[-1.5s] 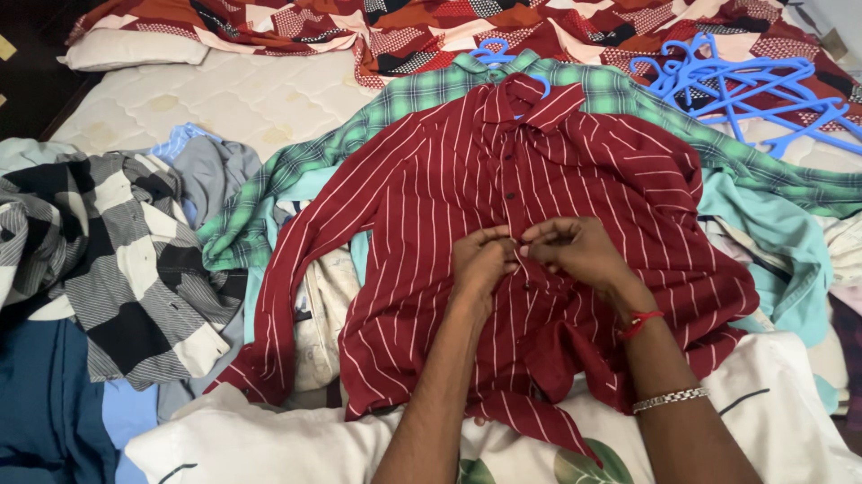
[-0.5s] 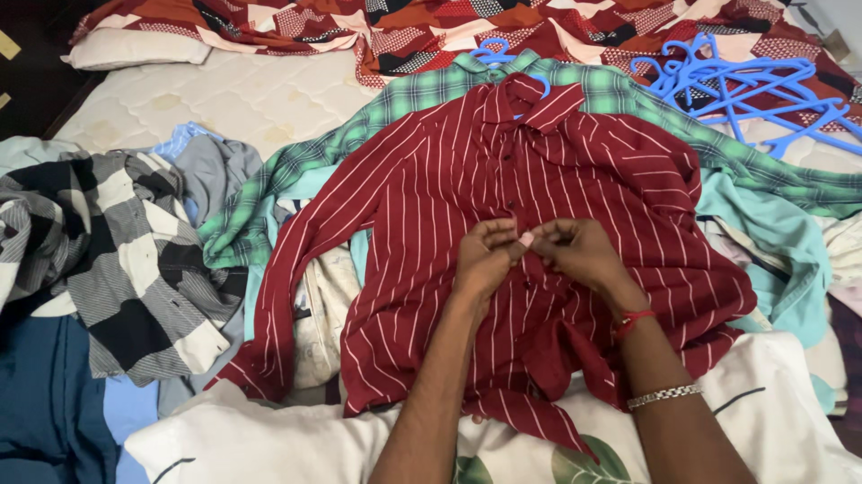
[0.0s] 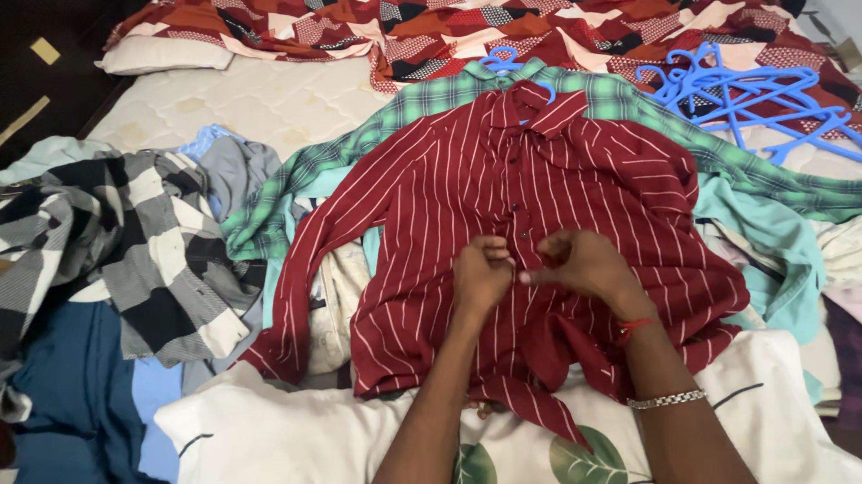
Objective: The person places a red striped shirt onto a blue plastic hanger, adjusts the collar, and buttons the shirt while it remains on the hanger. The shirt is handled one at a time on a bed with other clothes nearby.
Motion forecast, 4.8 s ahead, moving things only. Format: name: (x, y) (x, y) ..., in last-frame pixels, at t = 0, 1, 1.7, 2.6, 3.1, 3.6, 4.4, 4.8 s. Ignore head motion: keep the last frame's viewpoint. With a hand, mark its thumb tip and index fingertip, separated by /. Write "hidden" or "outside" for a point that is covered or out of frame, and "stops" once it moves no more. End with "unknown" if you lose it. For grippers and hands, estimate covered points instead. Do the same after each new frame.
left hand: (505, 267)/(503, 246) (531, 347)/(514, 311) (524, 338)/(515, 309) (511, 343)/(508, 334) (516, 299)/(508, 294) (527, 310)/(503, 306) (528, 304)/(511, 310) (528, 296)/(513, 304)
right hand: (531, 278)/(548, 254) (569, 362)/(572, 351) (601, 300)/(612, 307) (593, 318)/(604, 304) (530, 311)/(542, 296) (550, 298)/(557, 293) (546, 292)/(556, 287) (554, 276)/(564, 273)

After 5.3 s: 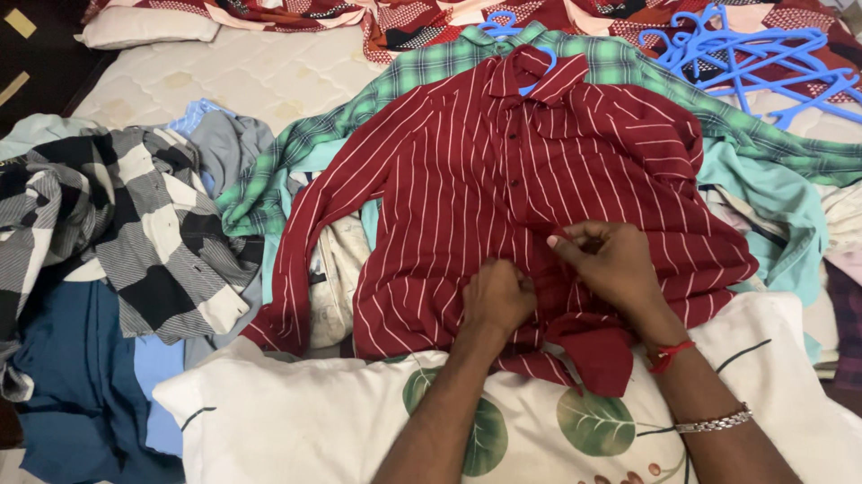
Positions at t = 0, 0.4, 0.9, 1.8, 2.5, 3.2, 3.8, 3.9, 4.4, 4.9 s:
left hand: (526, 284)/(519, 283) (532, 264)/(520, 266) (543, 267)/(534, 263) (537, 266)/(530, 260) (530, 266)/(521, 264) (532, 266)/(527, 261) (540, 257)/(537, 264) (541, 257)/(538, 261) (530, 264)/(526, 254) (529, 259)/(528, 254)
right hand: (552, 240)/(559, 242) (552, 247)/(568, 251) (554, 258)/(555, 264) (549, 269)/(547, 274) (546, 260)/(542, 276) (547, 272)/(543, 270) (542, 272)/(548, 271) (542, 273)/(546, 271) (544, 276)/(540, 269) (541, 274)/(539, 267)

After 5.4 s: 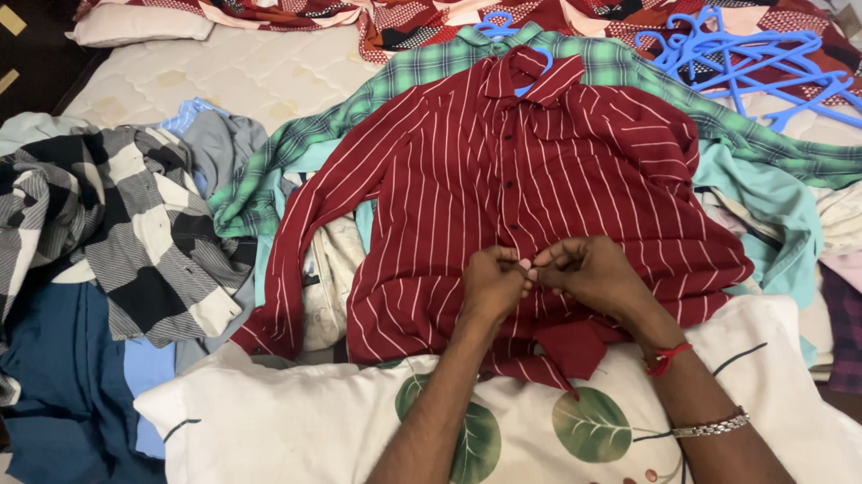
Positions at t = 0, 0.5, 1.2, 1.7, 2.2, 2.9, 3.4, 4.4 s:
red striped shirt: (516, 210) (517, 210) (517, 210) (516, 210) (516, 210) (519, 193) (520, 205) (516, 210)
left hand: (526, 262)/(523, 256) (527, 271)/(524, 255) (541, 266)/(523, 252) (528, 261)/(519, 238) (535, 265)/(523, 245) (503, 254)/(488, 225) (507, 303)/(491, 271) (537, 329)/(534, 325)
right hand: (539, 277)/(536, 267) (542, 264)/(536, 269) (541, 269)/(543, 269) (538, 268)/(543, 258) (538, 267)/(547, 264) (542, 216)/(569, 158) (558, 290)/(545, 251) (607, 278)/(618, 274)

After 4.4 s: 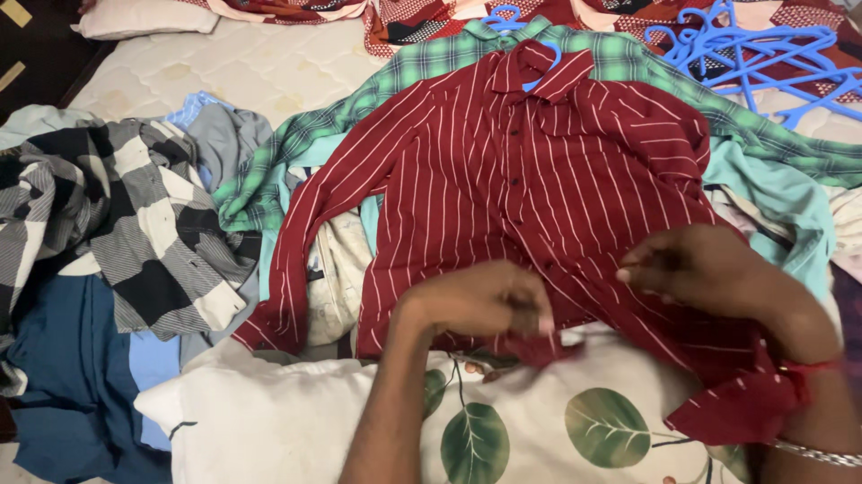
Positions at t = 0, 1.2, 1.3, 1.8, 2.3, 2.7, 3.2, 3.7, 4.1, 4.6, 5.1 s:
left hand: (547, 330)/(543, 325) (520, 200)/(505, 210) (527, 220)/(507, 223) (559, 269)/(551, 257) (552, 309)/(561, 293) (546, 287)/(553, 273) (526, 218)/(528, 203) (524, 222)/(532, 208) (508, 212)/(512, 196) stops
right hand: (618, 278)/(630, 273) (629, 192)/(629, 179) (615, 199)/(608, 185) (608, 243)/(628, 237) (657, 257)/(668, 255) (654, 248)/(656, 242) (769, 203)/(740, 177) (702, 213)/(692, 212) (647, 237)/(664, 226) (617, 256)/(626, 234) (644, 239)/(654, 235)

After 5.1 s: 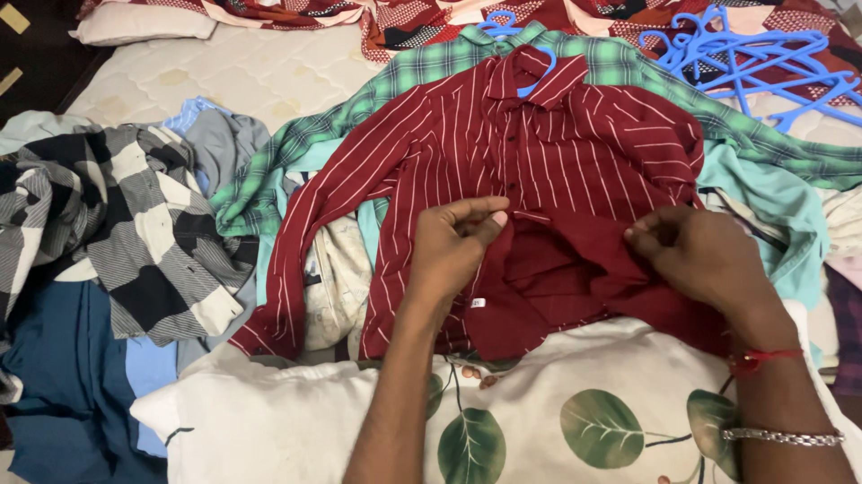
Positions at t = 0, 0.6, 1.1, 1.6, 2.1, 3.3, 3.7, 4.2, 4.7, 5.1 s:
left hand: (503, 217)/(506, 201) (535, 255)/(518, 233) (544, 262)/(538, 251) (547, 280)/(544, 261) (538, 251)/(531, 233) (536, 248)/(525, 238) (538, 248)/(526, 239) (536, 248)/(525, 245) (533, 246)/(521, 241) (535, 251)/(528, 238)
right hand: (634, 241)/(644, 236) (608, 263)/(624, 269) (559, 279)/(557, 285) (558, 263)/(555, 262) (561, 263)/(554, 253) (567, 260)/(562, 247) (564, 263)/(560, 246) (558, 267)/(554, 249) (561, 251)/(549, 252) (555, 256)/(549, 254)

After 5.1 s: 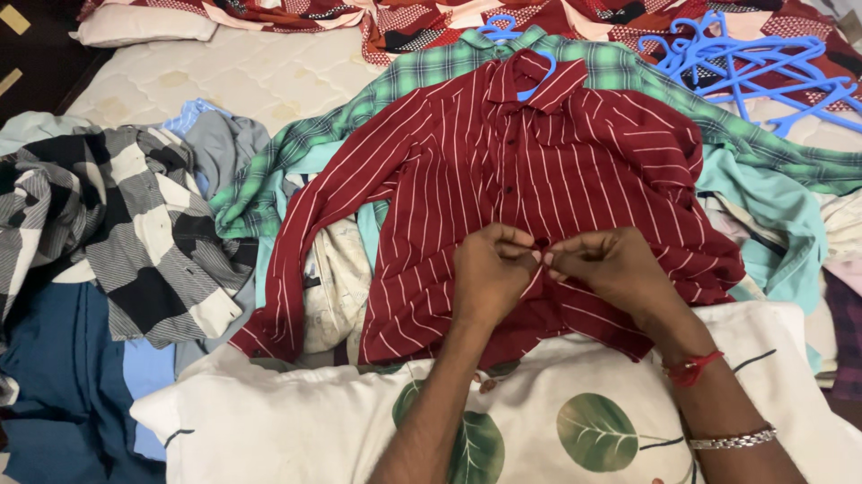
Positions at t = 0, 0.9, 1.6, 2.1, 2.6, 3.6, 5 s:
left hand: (535, 253)/(528, 240) (527, 251)/(515, 244) (536, 252)/(516, 257) (541, 247)/(536, 239) (557, 279)/(551, 228) (542, 265)/(544, 252) (517, 272)/(504, 251)
right hand: (555, 259)/(549, 257) (544, 265)/(547, 247) (544, 266)/(544, 253) (560, 250)/(558, 237) (564, 255)/(567, 253) (608, 218)/(603, 176) (640, 251)/(650, 242)

